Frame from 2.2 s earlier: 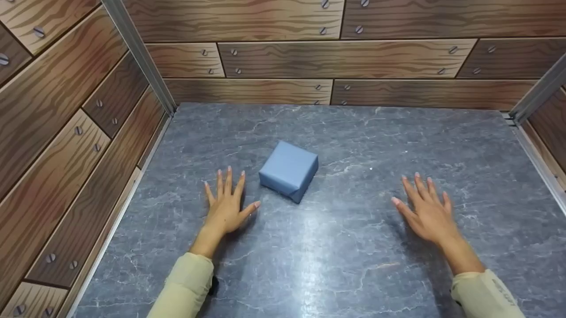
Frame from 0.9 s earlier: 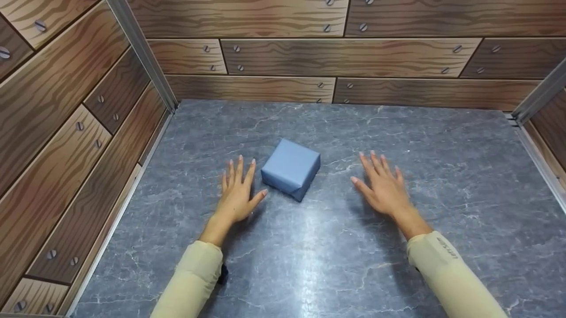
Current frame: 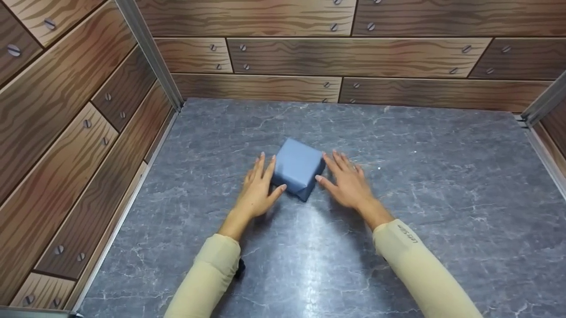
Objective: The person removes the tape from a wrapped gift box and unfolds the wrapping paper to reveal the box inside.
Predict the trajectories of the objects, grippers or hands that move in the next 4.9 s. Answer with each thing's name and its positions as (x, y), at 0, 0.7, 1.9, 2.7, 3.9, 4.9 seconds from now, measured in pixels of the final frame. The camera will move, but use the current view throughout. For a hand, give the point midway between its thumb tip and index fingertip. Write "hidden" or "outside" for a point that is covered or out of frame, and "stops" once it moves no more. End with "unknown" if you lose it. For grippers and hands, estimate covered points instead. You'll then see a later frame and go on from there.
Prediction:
gift box wrapped in blue paper: (297, 168) (297, 167) (308, 172) (317, 187) (330, 197) (333, 201)

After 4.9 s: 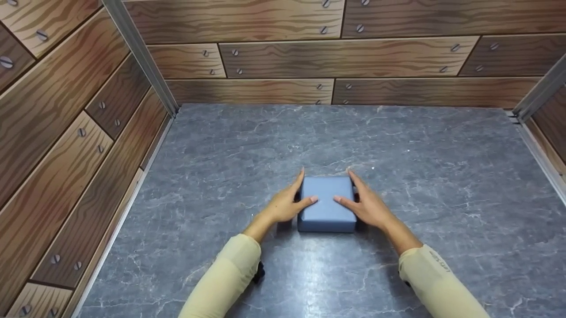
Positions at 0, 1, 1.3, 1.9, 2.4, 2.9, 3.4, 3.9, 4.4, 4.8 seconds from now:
left hand: (318, 185) (325, 189) (327, 192) (327, 201) (328, 210) (323, 188) (321, 190) (327, 204) (326, 215) (333, 209)
right hand: (349, 185) (352, 191) (353, 195) (353, 201) (352, 209) (361, 188) (357, 193) (352, 212) (344, 220) (347, 203)

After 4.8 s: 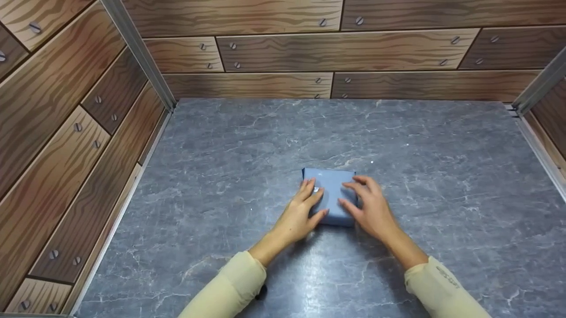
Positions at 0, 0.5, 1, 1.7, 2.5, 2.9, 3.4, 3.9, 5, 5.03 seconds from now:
piece of clear tape: (347, 190) (346, 189) (345, 188) (346, 188) (346, 189) (350, 188) (358, 191) (369, 198) hidden hidden
piece of clear tape: (317, 189) hidden hidden hidden hidden hidden hidden hidden (302, 177) (303, 177)
right hand: (346, 197) (348, 190) (349, 191) (350, 190) (350, 190) (354, 191) (365, 195) (377, 202) (344, 197) (344, 197)

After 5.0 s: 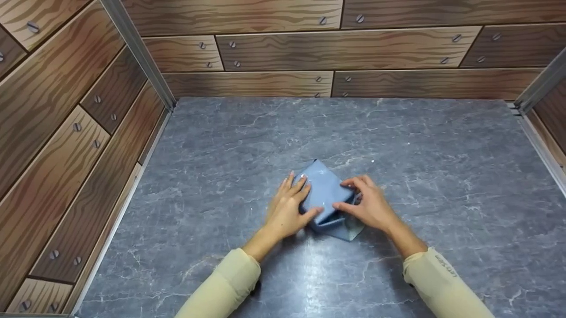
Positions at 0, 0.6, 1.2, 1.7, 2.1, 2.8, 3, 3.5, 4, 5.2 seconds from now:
piece of clear tape: hidden (327, 174) (333, 177) hidden hidden (343, 185) (348, 184) (358, 189) (360, 191) hidden
piece of clear tape: (303, 177) (308, 176) (315, 175) (324, 178) (325, 179) (325, 179) (325, 179) (325, 179) (325, 179) (330, 181)
right hand: (344, 197) (334, 194) (339, 196) (342, 189) (343, 188) (348, 187) (354, 186) (372, 189) (375, 191) (341, 192)

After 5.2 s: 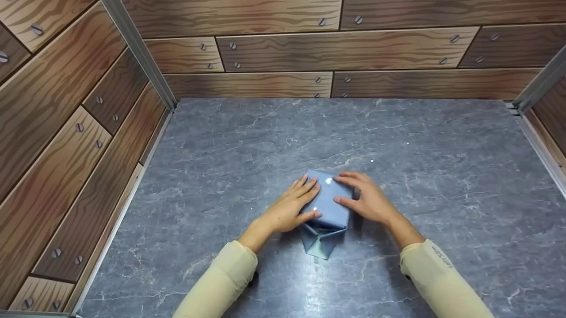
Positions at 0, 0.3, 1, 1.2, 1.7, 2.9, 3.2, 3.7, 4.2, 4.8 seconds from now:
piece of clear tape: (329, 180) (336, 181) (338, 188) (338, 190) (339, 195) (358, 189) (377, 190) hidden hidden hidden
right hand: (341, 192) (341, 195) (338, 197) (340, 197) (337, 196) (368, 190) (385, 190) (351, 201) (344, 211) (355, 214)

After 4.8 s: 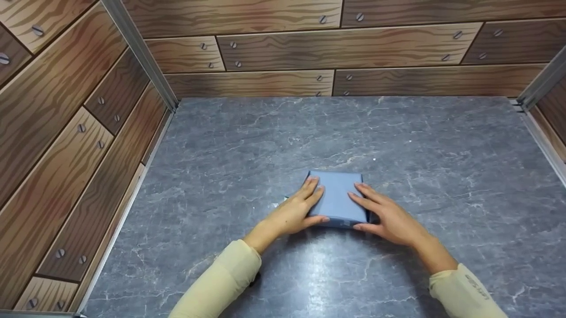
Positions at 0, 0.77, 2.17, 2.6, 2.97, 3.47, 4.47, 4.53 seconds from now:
left hand: (332, 204) (331, 207) (335, 202) (327, 196) (314, 182) (311, 173) (308, 166) (308, 167)
right hand: (357, 212) (361, 214) (362, 206) (364, 197) (370, 182) (371, 177) (368, 166) (368, 166)

